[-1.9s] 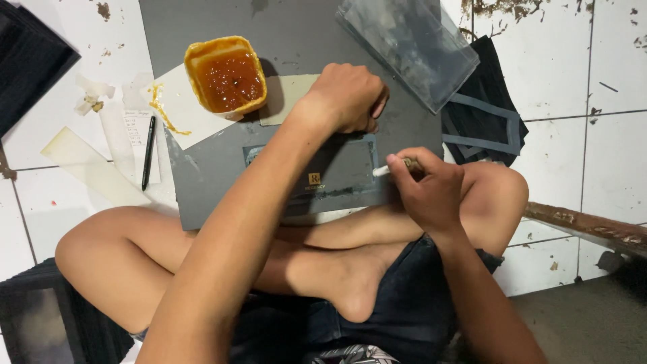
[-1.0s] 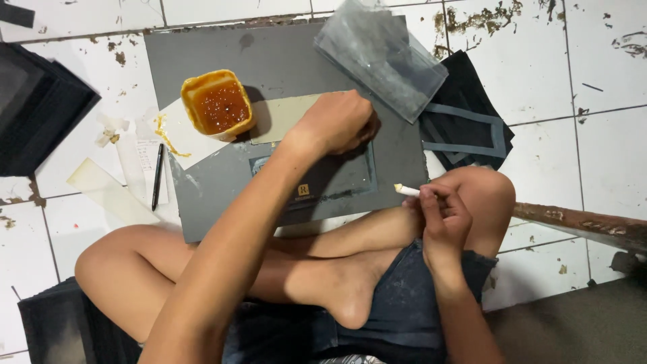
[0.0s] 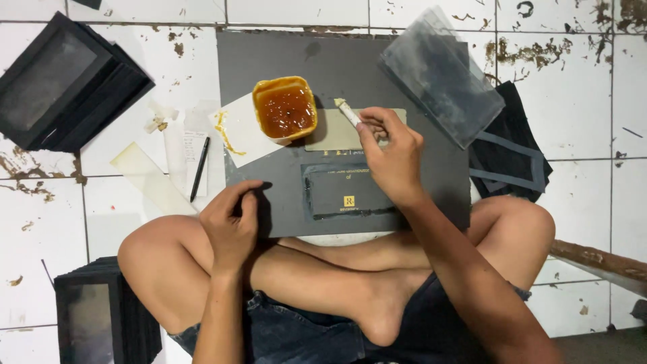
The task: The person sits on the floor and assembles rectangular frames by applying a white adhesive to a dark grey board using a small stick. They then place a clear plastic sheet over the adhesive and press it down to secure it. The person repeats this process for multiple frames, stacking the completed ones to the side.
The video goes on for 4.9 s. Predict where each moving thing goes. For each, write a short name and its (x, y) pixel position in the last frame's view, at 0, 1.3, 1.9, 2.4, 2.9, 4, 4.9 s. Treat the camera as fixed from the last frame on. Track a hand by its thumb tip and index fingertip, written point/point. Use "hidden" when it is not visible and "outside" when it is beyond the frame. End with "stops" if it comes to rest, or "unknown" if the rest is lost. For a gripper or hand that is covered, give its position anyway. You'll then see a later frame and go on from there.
clear plastic sheet: hidden (448, 84) (462, 135) (442, 216) (396, 233) (337, 273) (366, 208)
clear plastic sheet: hidden (459, 83) (480, 138) (458, 229) (408, 251) (485, 213) (488, 76)
left hand: (249, 192)/(261, 188) (445, 169)/(462, 170) (465, 172)/(445, 156) (424, 303)/(437, 260) (412, 304)/(406, 285) (319, 278)/(318, 287) (371, 266)/(370, 272)
right hand: (360, 125)/(362, 114) (467, 130)/(504, 113) (482, 186)/(487, 200) (453, 301)/(443, 258) (406, 319)/(416, 286) (500, 239)/(478, 225) (381, 316)/(412, 264)

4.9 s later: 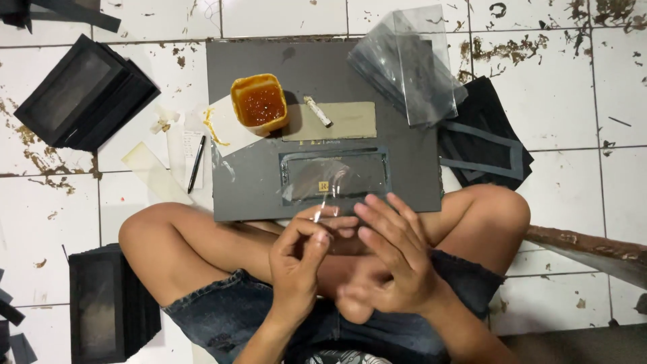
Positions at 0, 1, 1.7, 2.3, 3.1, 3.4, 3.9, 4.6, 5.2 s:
clear plastic sheet: (323, 187) (347, 207) (355, 173) (356, 172) (337, 172) (336, 172) (335, 171) (335, 171) (330, 178)
left hand: (327, 237)/(327, 243) (306, 229)/(319, 215) (300, 180)/(310, 171) (302, 180)/(311, 169) (303, 179)/(311, 170) (298, 177)/(304, 167) (287, 179)/(287, 179) (280, 178)/(283, 159) (292, 182)/(288, 159)
right hand: (340, 286)/(359, 232) (397, 215)/(396, 204) (410, 163)/(408, 159) (411, 162)/(408, 158) (389, 176)/(387, 164) (388, 176)/(385, 162) (387, 175)/(385, 162) (384, 173)/(384, 160) (318, 203)/(323, 165)

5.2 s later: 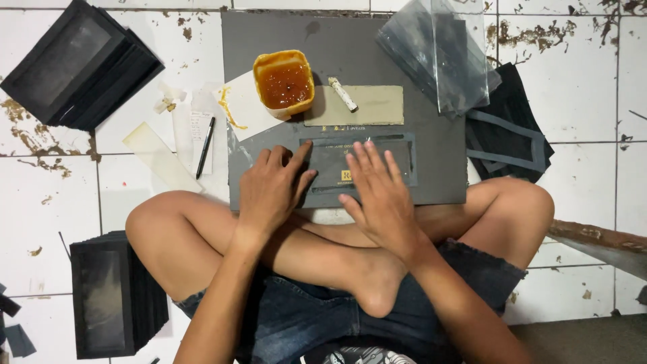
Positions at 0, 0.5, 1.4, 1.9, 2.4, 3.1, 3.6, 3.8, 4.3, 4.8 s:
clear plastic sheet: (358, 164) (358, 164) (358, 164) (358, 164) (358, 164) (358, 164) (358, 164) (358, 164) (362, 170) (371, 163)
left hand: (314, 170)/(309, 145) (313, 168)/(307, 145) (305, 166)/(308, 142) (298, 151)/(281, 147) (297, 167)/(307, 146) (305, 185)/(305, 148) (393, 164)/(412, 138) (388, 165)/(411, 137) (350, 164)/(363, 127) (349, 174)/(362, 152)
right hand: (341, 193)/(348, 153) (367, 174)/(377, 142) (388, 173)/(401, 146) (305, 191)/(303, 158) (306, 221)/(306, 184) (412, 217)/(423, 185) (407, 185)/(410, 151) (411, 210)/(409, 176) (443, 216)/(433, 210) (443, 215)/(437, 210)

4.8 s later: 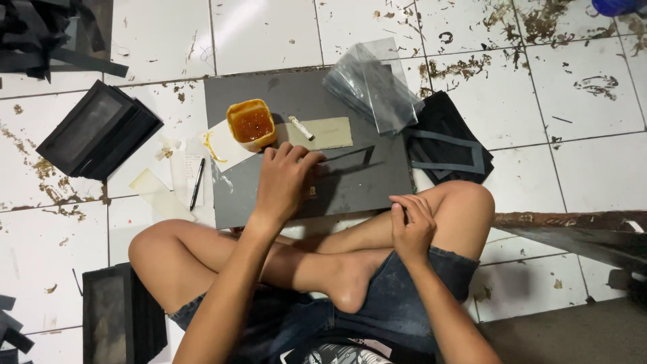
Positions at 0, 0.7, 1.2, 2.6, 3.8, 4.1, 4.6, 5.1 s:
dark rectangular card frame: (329, 165) (317, 163) (322, 164) (100, 337) (131, 328) (122, 321) stops
clear plastic sheet: (329, 165) (317, 163) (322, 164) (100, 337) (131, 328) (122, 321) stops
left hand: (313, 178)/(320, 157) (322, 213)/(319, 182) (288, 189)/(290, 176) outside outside outside (139, 302)/(153, 299) (300, 213)/(302, 217)
right hand: (396, 203)/(390, 200) (322, 212)/(316, 182) (382, 200)/(378, 182) (123, 283)/(111, 277) (142, 278)/(141, 275) (127, 278)/(121, 278) (193, 273)/(167, 265) (379, 211)/(380, 214)

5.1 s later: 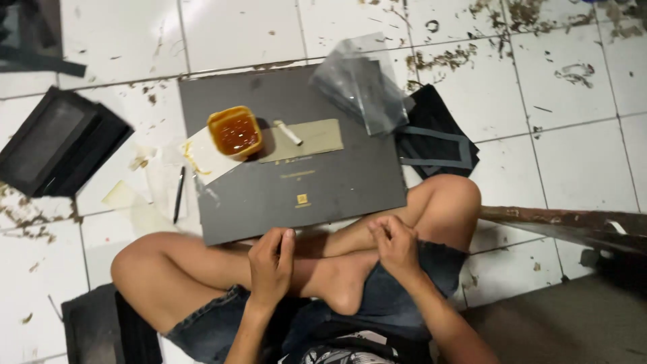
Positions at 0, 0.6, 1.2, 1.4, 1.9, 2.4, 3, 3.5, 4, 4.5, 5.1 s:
small white glue stick: (289, 133) (289, 133) (289, 133) (289, 133) (289, 133) (289, 133) (289, 133) (259, 140) (246, 144) (271, 162) (377, 175)
dark rectangular card frame: (434, 148) (434, 148) (443, 156) (442, 155) (328, 188) (315, 195) (320, 193) stops
left hand: (290, 235)/(292, 238) (343, 224)/(343, 227) (349, 228)/(349, 232) (339, 233)/(339, 237) (260, 235)/(271, 245) (280, 221)/(271, 196) (278, 197)/(273, 181) (269, 193)/(267, 179) (259, 189)/(259, 179) (262, 188)/(261, 179) (275, 192)/(273, 181)
right hand: (372, 226)/(374, 228) (415, 166)/(413, 162) (422, 169)/(421, 162) (452, 158)/(456, 149) (319, 218)/(313, 202) (344, 217)/(355, 186) (300, 158)/(311, 136) (268, 146)/(266, 129) (249, 136)/(252, 136) (281, 156)/(280, 155) (390, 175)/(388, 172)

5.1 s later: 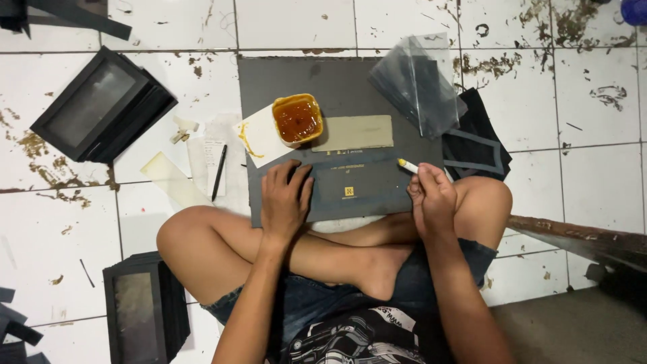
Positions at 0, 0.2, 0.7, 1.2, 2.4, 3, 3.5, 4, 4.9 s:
small white glue stick: (412, 168) (413, 169) (343, 171) (340, 170) (350, 172) (362, 171) (366, 172) (365, 170) (385, 167)
right hand: (424, 169)/(421, 165) (419, 170)/(420, 166) (345, 170)/(344, 168) (337, 168)/(337, 166) (349, 176)/(346, 168) (360, 175)/(357, 169) (362, 174)/(361, 166) (365, 174)/(365, 166) (382, 170)/(382, 162)

